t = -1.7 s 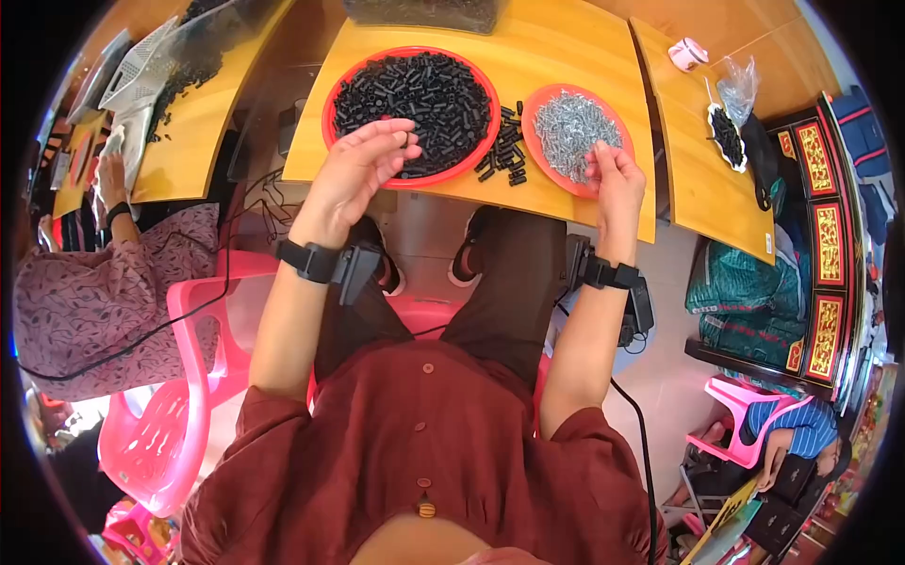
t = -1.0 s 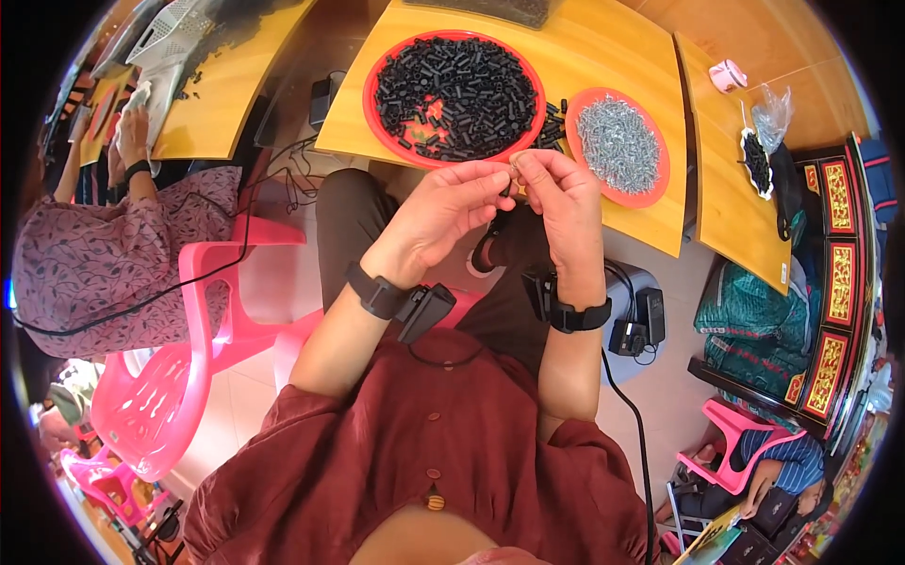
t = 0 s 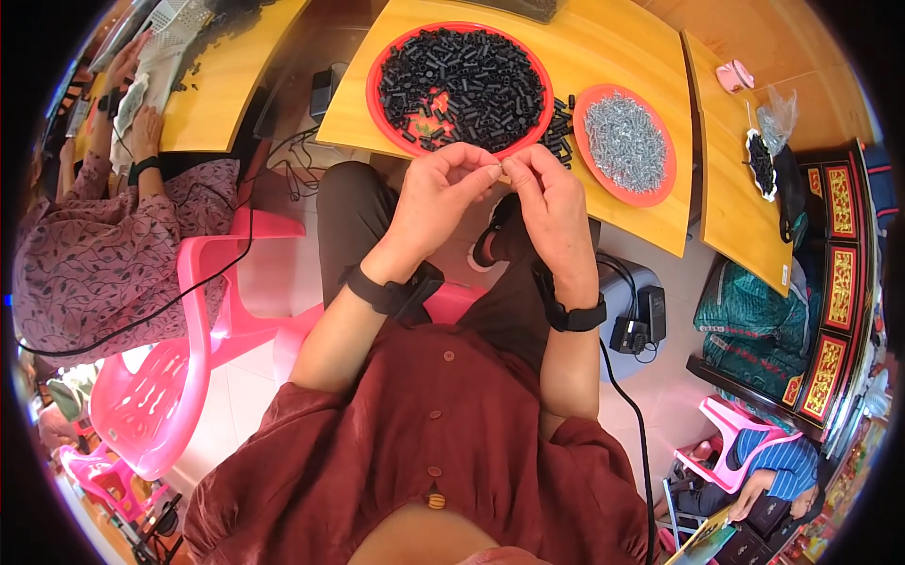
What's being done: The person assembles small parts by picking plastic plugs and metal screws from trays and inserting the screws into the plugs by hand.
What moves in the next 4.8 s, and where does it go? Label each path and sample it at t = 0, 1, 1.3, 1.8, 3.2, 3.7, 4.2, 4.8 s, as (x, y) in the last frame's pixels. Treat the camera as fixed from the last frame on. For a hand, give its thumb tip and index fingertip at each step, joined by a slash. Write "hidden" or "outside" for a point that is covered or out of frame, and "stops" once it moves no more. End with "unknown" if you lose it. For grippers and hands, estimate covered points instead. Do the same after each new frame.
small black plastic plug: hidden (485, 188) (479, 170) (456, 183) (417, 170) (424, 169) (401, 146) (411, 164)
small silver metal screw: (501, 167) (488, 171) (484, 172) (457, 186) hidden hidden hidden hidden
small black plastic plug: hidden hidden hidden hidden hidden hidden (410, 146) (416, 174)
left hand: (495, 172)/(495, 169) (480, 169)/(491, 168) (460, 164)/(472, 158) (441, 177)/(448, 175) (396, 167)/(407, 165) (408, 162)/(413, 161) (385, 148)/(396, 137) (396, 164)/(404, 151)
right hand: (514, 163)/(513, 173) (502, 174)/(496, 163) (500, 178)/(494, 165) (467, 190)/(465, 177) (442, 98)/(444, 91) (446, 99)/(446, 94) (427, 156)/(420, 138) (423, 190)/(440, 141)

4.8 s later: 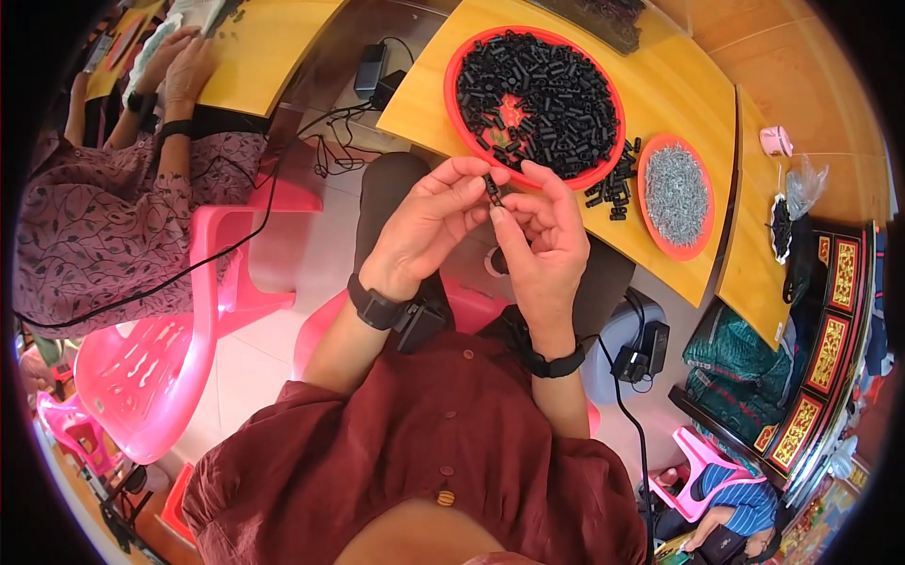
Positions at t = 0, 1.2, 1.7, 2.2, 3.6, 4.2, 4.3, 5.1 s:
small black plastic plug: (489, 184) (494, 191) (495, 193) (497, 198) (516, 256) (517, 248) (513, 251) (501, 245)
small black plastic plug: (496, 198) (497, 201) (497, 202) (498, 205) (520, 256) (520, 248) (516, 252) (502, 247)
left hand: (473, 180)/(484, 168) (481, 181)/(498, 162) (483, 185)/(502, 171) (490, 189)/(512, 177) (509, 240)/(523, 259) (513, 233)/(522, 255) (515, 233)/(523, 254) (505, 202)/(535, 234)
right hand: (501, 216)/(528, 168) (502, 215)/(527, 177) (498, 221)/(523, 183) (496, 227)/(520, 186) (512, 266)/(541, 262) (507, 257)/(535, 257) (504, 261)/(533, 258) (493, 252)/(511, 243)

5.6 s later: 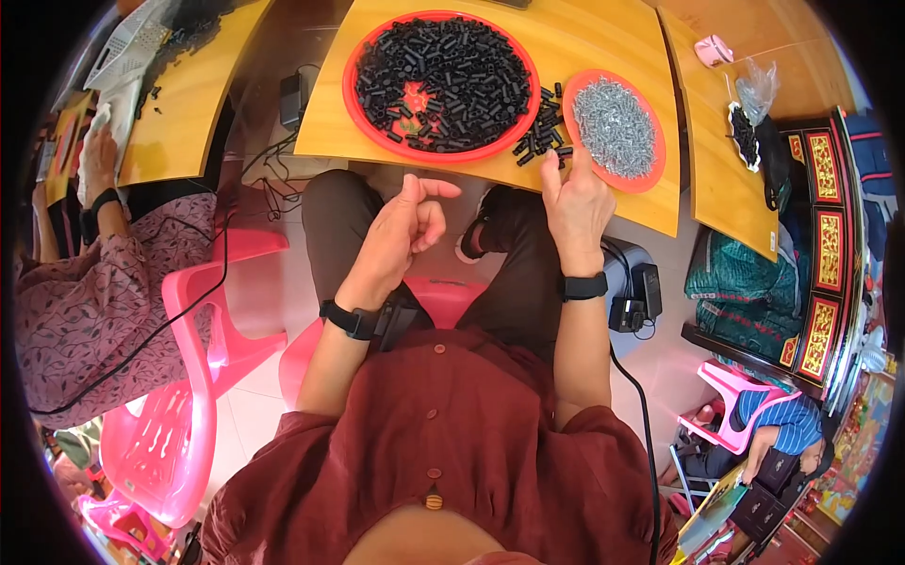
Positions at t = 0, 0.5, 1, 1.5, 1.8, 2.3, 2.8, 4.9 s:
left hand: (408, 175)/(455, 196) (407, 174)/(451, 196) (393, 167)/(435, 184) (395, 170)/(404, 146) (411, 181)/(426, 168) (418, 186)/(433, 179) stops
right hand: (550, 156)/(568, 166) (549, 136)/(560, 131) (442, 104)/(446, 99) (415, 162)/(416, 156) (471, 174)/(466, 169) (599, 156)/(600, 152) (612, 154)/(611, 153) (604, 159)/(607, 161)

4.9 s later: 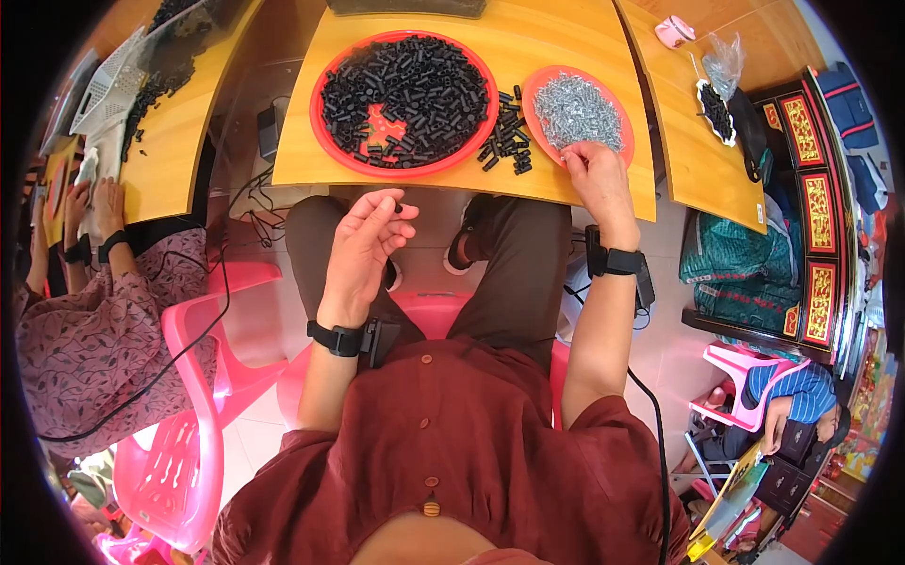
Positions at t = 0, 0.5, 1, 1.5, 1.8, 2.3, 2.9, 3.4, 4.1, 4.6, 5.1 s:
small black plastic plug: (399, 208) (400, 205) (407, 209) (413, 211) (402, 206) (384, 197) (364, 187) (363, 189) (376, 199) stops
small silver metal screw: (563, 153) (563, 157) (420, 196) (410, 207) hidden hidden hidden hidden hidden hidden hidden
small black plastic plug: hidden hidden hidden hidden hidden hidden hidden (382, 102) (384, 205) stops
left hand: (384, 200)/(398, 194) (382, 200)/(400, 193) (393, 208)/(405, 195) (408, 215)/(386, 169) (408, 214)/(382, 164) (374, 199)/(382, 184) (348, 193)/(356, 181) (350, 195)/(358, 179) (364, 203)/(374, 181) (370, 205)/(376, 184) (372, 203)/(378, 184)
right hand: (568, 154)/(572, 156) (569, 160)/(570, 157) (432, 193)/(421, 189) (418, 205)/(410, 204) (420, 207)/(409, 195) (394, 198)/(385, 187) (394, 102)/(393, 100) (388, 105)/(395, 99) (388, 217)/(394, 192) (391, 219)/(397, 190) (388, 221)/(411, 200)

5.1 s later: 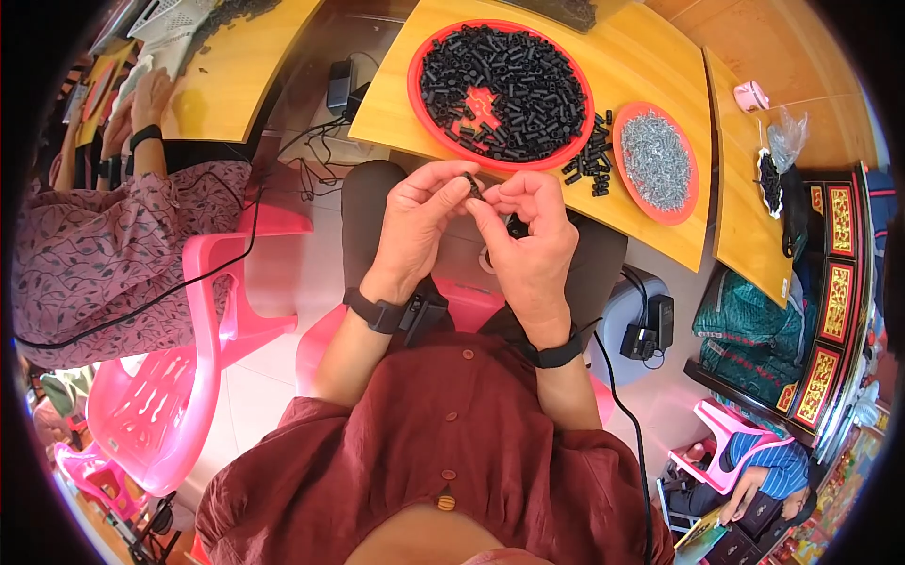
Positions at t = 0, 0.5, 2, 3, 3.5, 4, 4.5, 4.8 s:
small black plastic plug: (471, 182) (475, 186) (476, 188) (481, 188) (482, 187) (481, 191) (480, 197) (480, 201)
left hand: (461, 182)/(471, 164) (469, 187)/(477, 169) (465, 185)/(476, 167) (469, 187)/(483, 167) (470, 187)/(485, 169) (470, 189)/(486, 170) (470, 198)/(483, 178) (469, 199)/(485, 180)

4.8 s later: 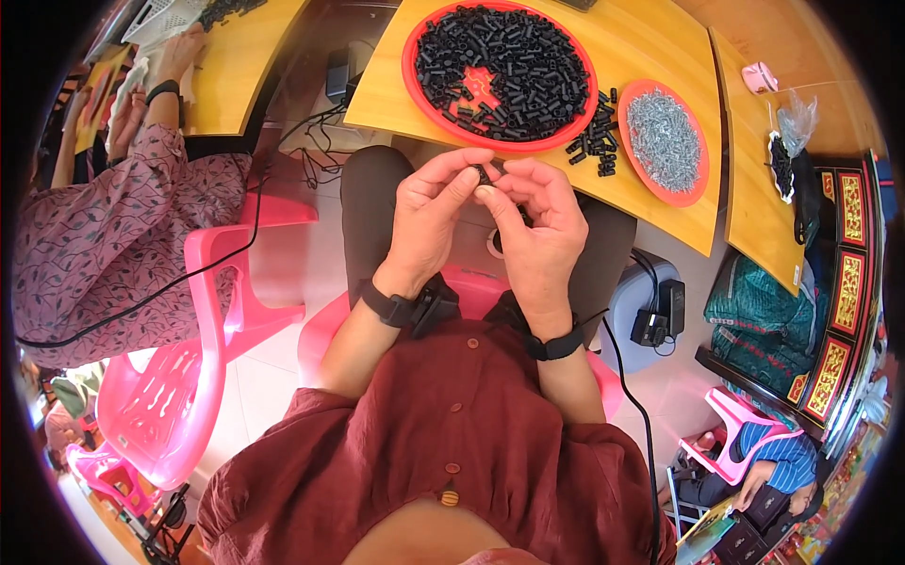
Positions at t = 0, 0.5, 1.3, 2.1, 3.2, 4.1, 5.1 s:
small black plastic plug: (482, 174) (493, 187) (512, 212) (516, 225) hidden (504, 215) (615, 125)
small black plastic plug: (485, 179) (494, 191) (515, 214) (519, 226) hidden (507, 217) (619, 125)
left hand: (471, 173)/(487, 153) (481, 181)/(498, 164) (508, 204)/(516, 227) (510, 213)/(523, 233) (511, 195)/(510, 229) (500, 182)/(514, 211) (467, 157)/(498, 187)
right hand: (486, 191)/(509, 165) (490, 213)/(506, 172) (503, 234)/(531, 216) (512, 236)/(537, 230) (491, 226)/(511, 219) (494, 222)/(514, 210) (602, 128)/(617, 128)

